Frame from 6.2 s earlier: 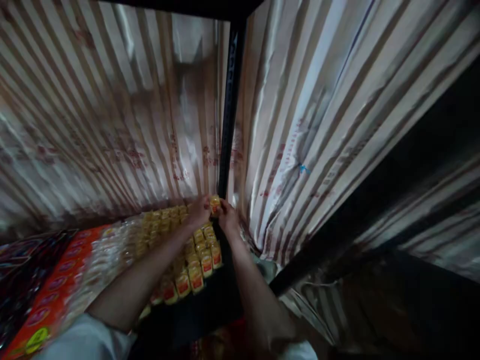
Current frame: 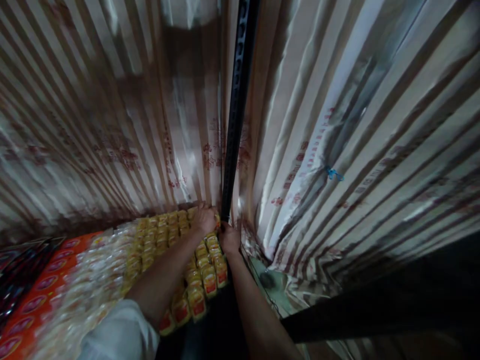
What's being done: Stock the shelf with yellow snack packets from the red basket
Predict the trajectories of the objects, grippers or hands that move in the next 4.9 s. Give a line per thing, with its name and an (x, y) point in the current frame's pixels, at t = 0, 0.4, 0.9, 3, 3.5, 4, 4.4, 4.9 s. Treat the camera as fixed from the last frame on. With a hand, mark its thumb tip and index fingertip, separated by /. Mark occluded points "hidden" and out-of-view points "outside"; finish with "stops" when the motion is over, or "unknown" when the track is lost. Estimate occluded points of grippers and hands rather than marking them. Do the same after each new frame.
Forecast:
yellow snack packet: hidden hidden hidden hidden hidden outside (219, 254) (219, 218)

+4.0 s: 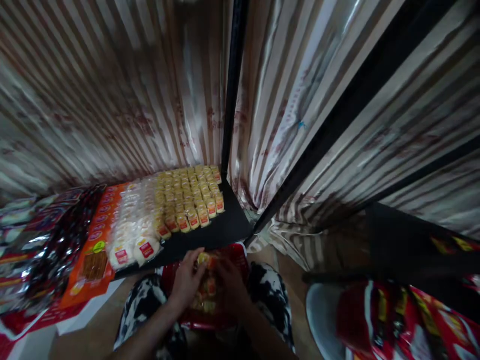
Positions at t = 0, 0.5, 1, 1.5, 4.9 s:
yellow snack packet: (205, 260) (222, 195) (222, 172) (221, 178) (219, 180)
left hand: (204, 261)/(204, 249) (218, 191)/(220, 183) (221, 168)/(224, 163) (218, 174)/(222, 171) unknown

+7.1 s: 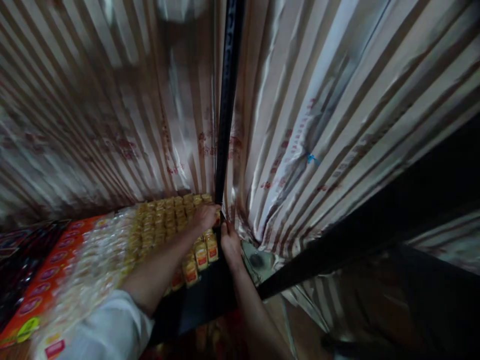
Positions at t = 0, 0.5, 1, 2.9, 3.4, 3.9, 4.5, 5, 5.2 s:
yellow snack packet: hidden hidden hidden hidden hidden outside (212, 267) (220, 219) (219, 220)
right hand: (224, 224)/(221, 220) (215, 222)/(214, 215) (216, 226)/(216, 216) (194, 325)/(196, 317) unknown

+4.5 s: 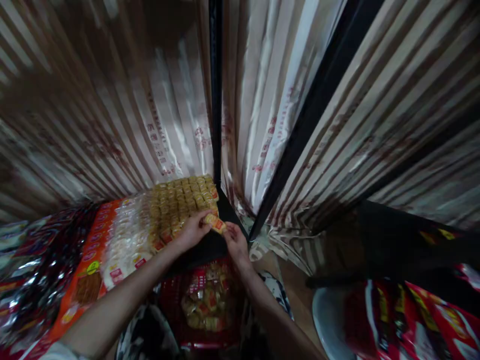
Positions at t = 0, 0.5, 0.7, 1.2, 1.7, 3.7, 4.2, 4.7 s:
yellow snack packet: (216, 223) (220, 191) (219, 193) (218, 195) (218, 196) stops
left hand: (211, 226)/(213, 212) (214, 191)/(220, 183) (214, 193)/(220, 186) (216, 192)/(221, 189) (216, 192)/(220, 196) unknown
right hand: (224, 228)/(224, 223) (226, 197)/(225, 191) (225, 197)/(223, 193) (224, 197)/(222, 194) (223, 195)/(217, 195) (218, 275)/(215, 280) (218, 283)/(217, 274) unknown

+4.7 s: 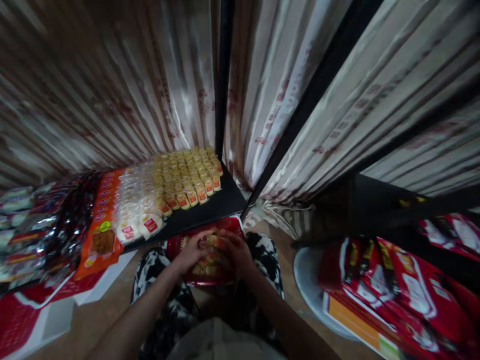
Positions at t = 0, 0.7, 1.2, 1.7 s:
yellow snack packet: (212, 240) (223, 192) (225, 165) (221, 168)
left hand: (214, 249)/(214, 234) (220, 193)/(225, 184) (219, 161)/(226, 158) (217, 163)/(222, 165)

